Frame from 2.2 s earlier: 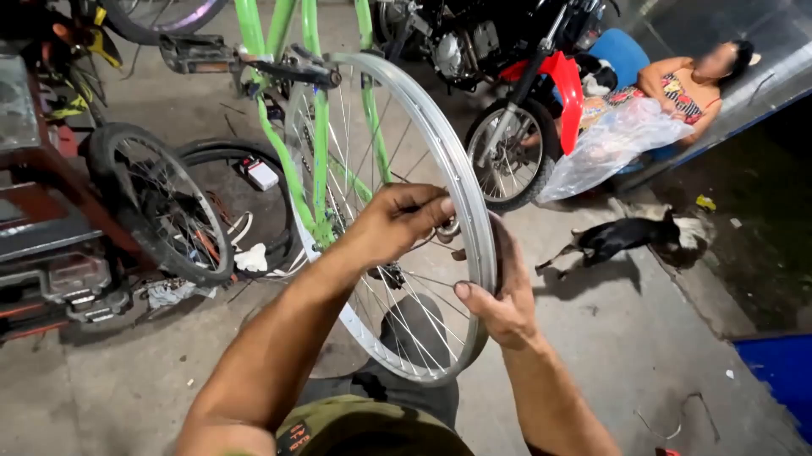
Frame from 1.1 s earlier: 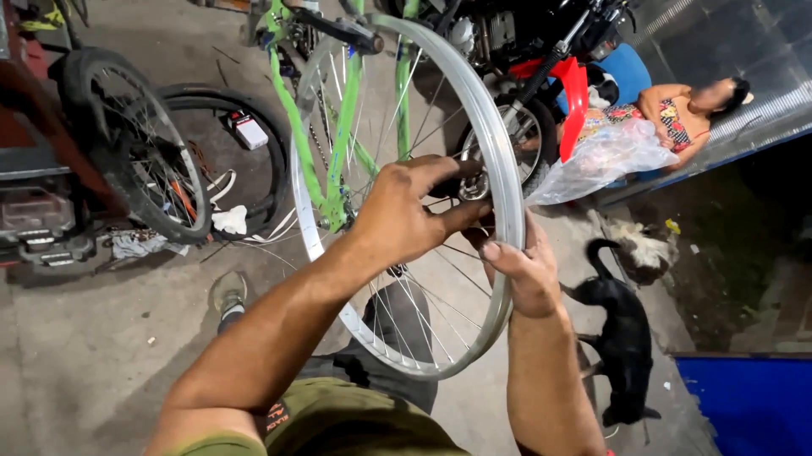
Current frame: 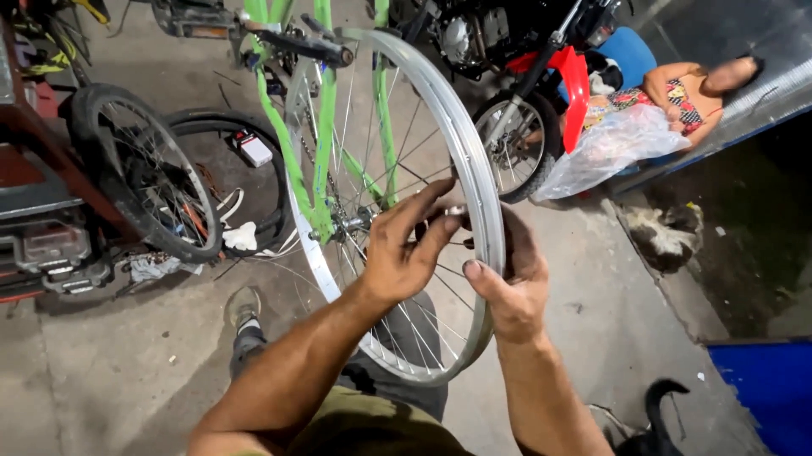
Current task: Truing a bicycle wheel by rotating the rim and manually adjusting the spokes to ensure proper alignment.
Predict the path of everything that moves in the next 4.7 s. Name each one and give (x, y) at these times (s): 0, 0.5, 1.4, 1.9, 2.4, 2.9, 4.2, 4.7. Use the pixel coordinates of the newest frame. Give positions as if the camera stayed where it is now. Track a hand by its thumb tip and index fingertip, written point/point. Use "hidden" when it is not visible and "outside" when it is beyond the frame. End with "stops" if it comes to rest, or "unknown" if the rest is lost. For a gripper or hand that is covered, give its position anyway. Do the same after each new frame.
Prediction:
silver spoked bicycle wheel without tire: (396, 205) (399, 209) (398, 208) (400, 204) (409, 204) (413, 219) (422, 214) (451, 206)
small round metal spoke wrench: (454, 212) (460, 264) (458, 207) (461, 210) (461, 238) (463, 262) (454, 204) (447, 221)
left hand: (461, 218)/(457, 183) (468, 282)/(475, 240) (454, 228)/(449, 202) (460, 214)/(468, 192) (466, 241)/(469, 214) (476, 249)/(482, 239) (477, 230)/(461, 171) (458, 236)/(451, 209)
right hand: (465, 265)/(495, 201) (472, 263)/(481, 173) (461, 277)/(489, 181) (462, 293)/(497, 189) (459, 298)/(493, 217) (453, 301)/(492, 230) (459, 264)/(496, 171) (468, 266)/(505, 183)

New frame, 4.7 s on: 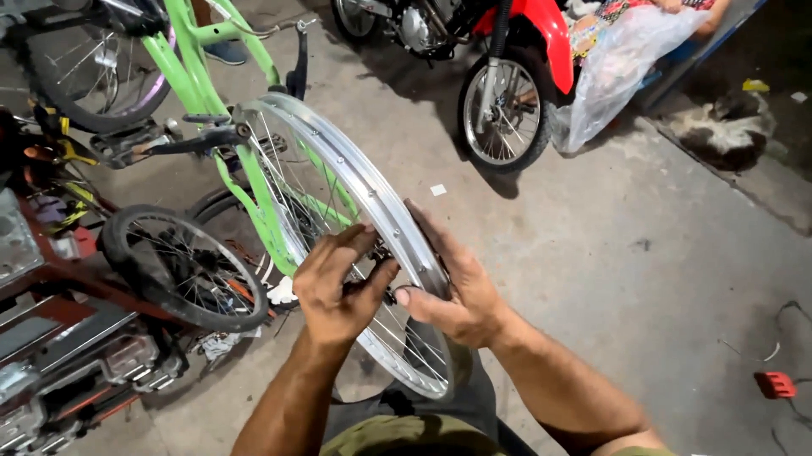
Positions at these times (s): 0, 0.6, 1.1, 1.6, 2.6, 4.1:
silver spoked bicycle wheel without tire: (358, 243) (361, 254) (362, 264) (341, 271) (345, 250) (342, 261)
small round metal spoke wrench: (379, 250) (385, 266) (388, 283) (367, 265) (383, 240) (364, 237)
left hand: (397, 259)/(377, 237) (384, 268)/(387, 250) (399, 260)/(401, 280) (389, 283)/(366, 242) (390, 223)/(387, 217) (385, 254)/(351, 218)
right hand: (398, 294)/(405, 199) (396, 323)/(412, 236) (401, 335)/(426, 252) (366, 291)/(342, 219) (390, 304)/(403, 217) (401, 281)/(403, 204)

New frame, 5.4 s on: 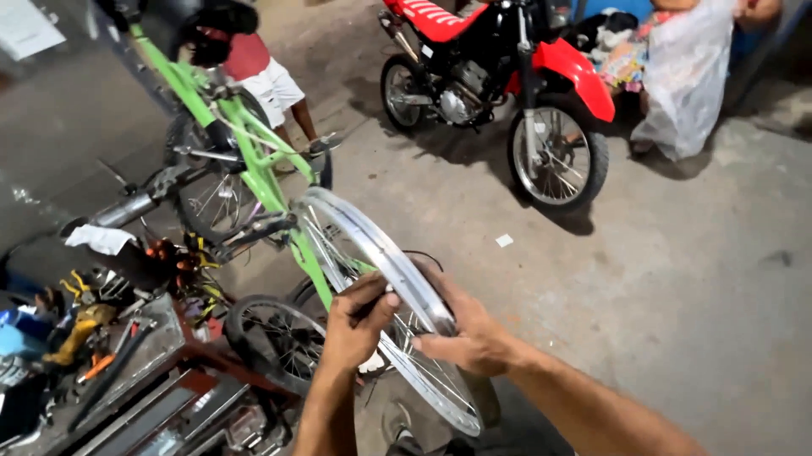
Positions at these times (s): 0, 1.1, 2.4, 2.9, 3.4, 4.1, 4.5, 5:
silver spoked bicycle wheel without tire: (391, 310) (394, 309) (377, 312) (351, 317) (366, 307) stops
small round metal spoke wrench: (390, 290) (388, 293) (400, 311) (374, 310) (374, 273) (383, 280) (389, 283) (410, 319)
left hand: (400, 297)/(407, 278) (401, 297)/(385, 282) (412, 306)/(402, 291) (386, 324)/(366, 296) (383, 288)/(367, 255) (384, 279)/(390, 260) (382, 291)/(392, 274) (432, 336)/(416, 303)
right hand: (417, 340)/(406, 257) (405, 340)/(407, 263) (401, 344)/(402, 266) (377, 315)/(369, 262) (406, 308)/(402, 263) (393, 329)/(393, 255) (405, 329)/(419, 255) (421, 351)/(423, 275)

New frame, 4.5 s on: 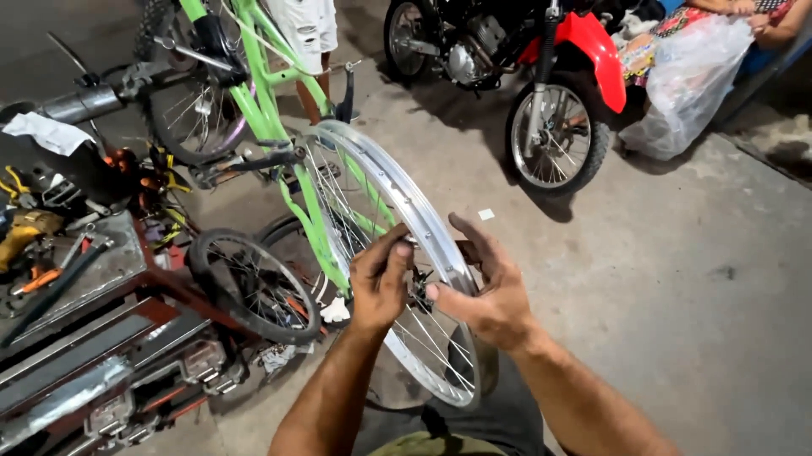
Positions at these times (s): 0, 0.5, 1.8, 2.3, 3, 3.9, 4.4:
silver spoked bicycle wheel without tire: (393, 263) (389, 262) (373, 257) (375, 258) (367, 262) (376, 261) (381, 254)
small round metal spoke wrench: (410, 243) (438, 286) (422, 251) (424, 256) (385, 224) (397, 221) (408, 231)
left hand: (402, 250)/(414, 234) (460, 307)/(449, 270) (418, 229)/(426, 237) (416, 251)/(423, 232) (398, 242)/(376, 210) (403, 237)/(402, 212) (415, 233)/(408, 207)
right hand: (428, 295)/(452, 218) (445, 321)/(451, 240) (420, 292)/(437, 224) (432, 297)/(456, 229) (417, 268)/(411, 203) (427, 292)/(420, 194) (426, 289)/(431, 201)

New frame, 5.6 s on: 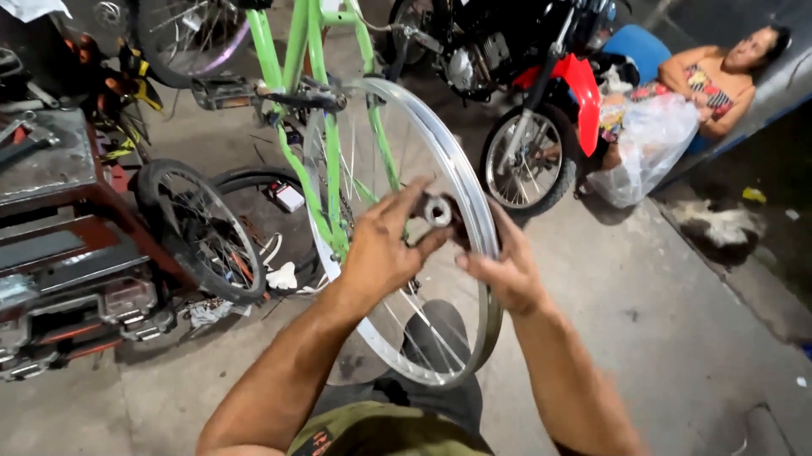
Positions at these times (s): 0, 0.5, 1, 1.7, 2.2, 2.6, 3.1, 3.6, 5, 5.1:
silver spoked bicycle wheel without tire: (403, 231) (417, 237) (441, 250) (464, 231) (447, 244) (444, 244) (417, 227) (400, 222) (431, 231) (433, 234)
small round metal spoke wrench: (438, 212) (461, 237) (444, 233) hidden hidden (442, 242) (451, 238) (452, 229) (451, 218) (447, 216)
left hand: (451, 235)/(433, 185) (470, 258)/(473, 231) (450, 242)/(450, 225) (474, 256)/(478, 256) (458, 229)/(465, 241) (468, 266)/(464, 252) (464, 254)/(446, 195) (463, 243)/(452, 215) (457, 224)/(453, 222) (449, 224)/(448, 220)
right hand: (448, 260)/(458, 189) (460, 283)/(479, 221) (458, 285)/(479, 210) (486, 293)/(495, 221) (470, 283)/(497, 235) (461, 229)/(447, 170) (463, 309)/(467, 251) (460, 283)/(468, 233) (464, 269)/(493, 190) (454, 274)/(483, 194)

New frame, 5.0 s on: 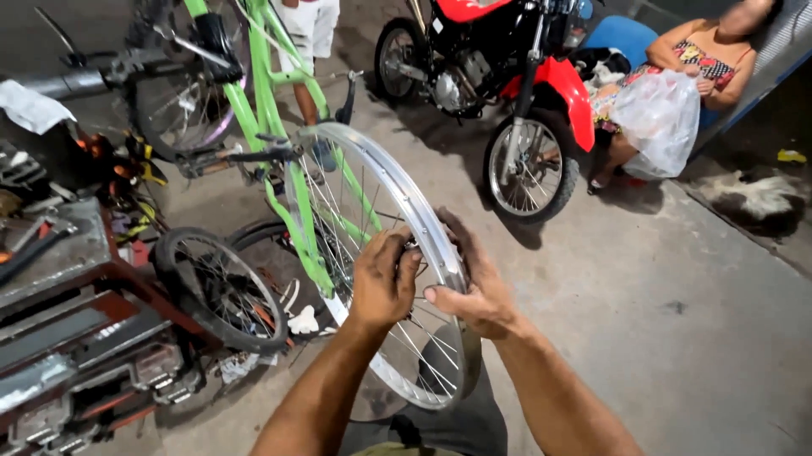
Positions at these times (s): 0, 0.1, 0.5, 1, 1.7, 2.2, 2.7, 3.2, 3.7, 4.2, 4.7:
silver spoked bicycle wheel without tire: (386, 263) (385, 267) (389, 282) (387, 270) (375, 268) (380, 265) (384, 264) (387, 259) (381, 273) (360, 260) (357, 253)
small round metal spoke wrench: (411, 246) (409, 244) (417, 266) (420, 268) (406, 244) (412, 254) (416, 255) (424, 267) (431, 299) (399, 246) (423, 243)
left hand: (415, 251)/(415, 249) (410, 252)/(413, 248) (413, 244)/(412, 276) (440, 288)/(428, 247) (417, 259)/(399, 225) (429, 266)/(427, 236) (415, 243)/(418, 237) (429, 266)/(427, 241) (453, 320)/(444, 284) (413, 266)/(393, 227) (417, 268)/(418, 237)
right hand: (424, 296)/(442, 212) (413, 303)/(428, 219) (433, 308)/(439, 247) (426, 311)/(432, 244) (430, 274)/(435, 239) (420, 286)/(428, 240) (419, 289)/(431, 229) (425, 299)/(439, 241) (422, 276)/(422, 213) (420, 255)/(418, 228) (416, 279)/(426, 204)

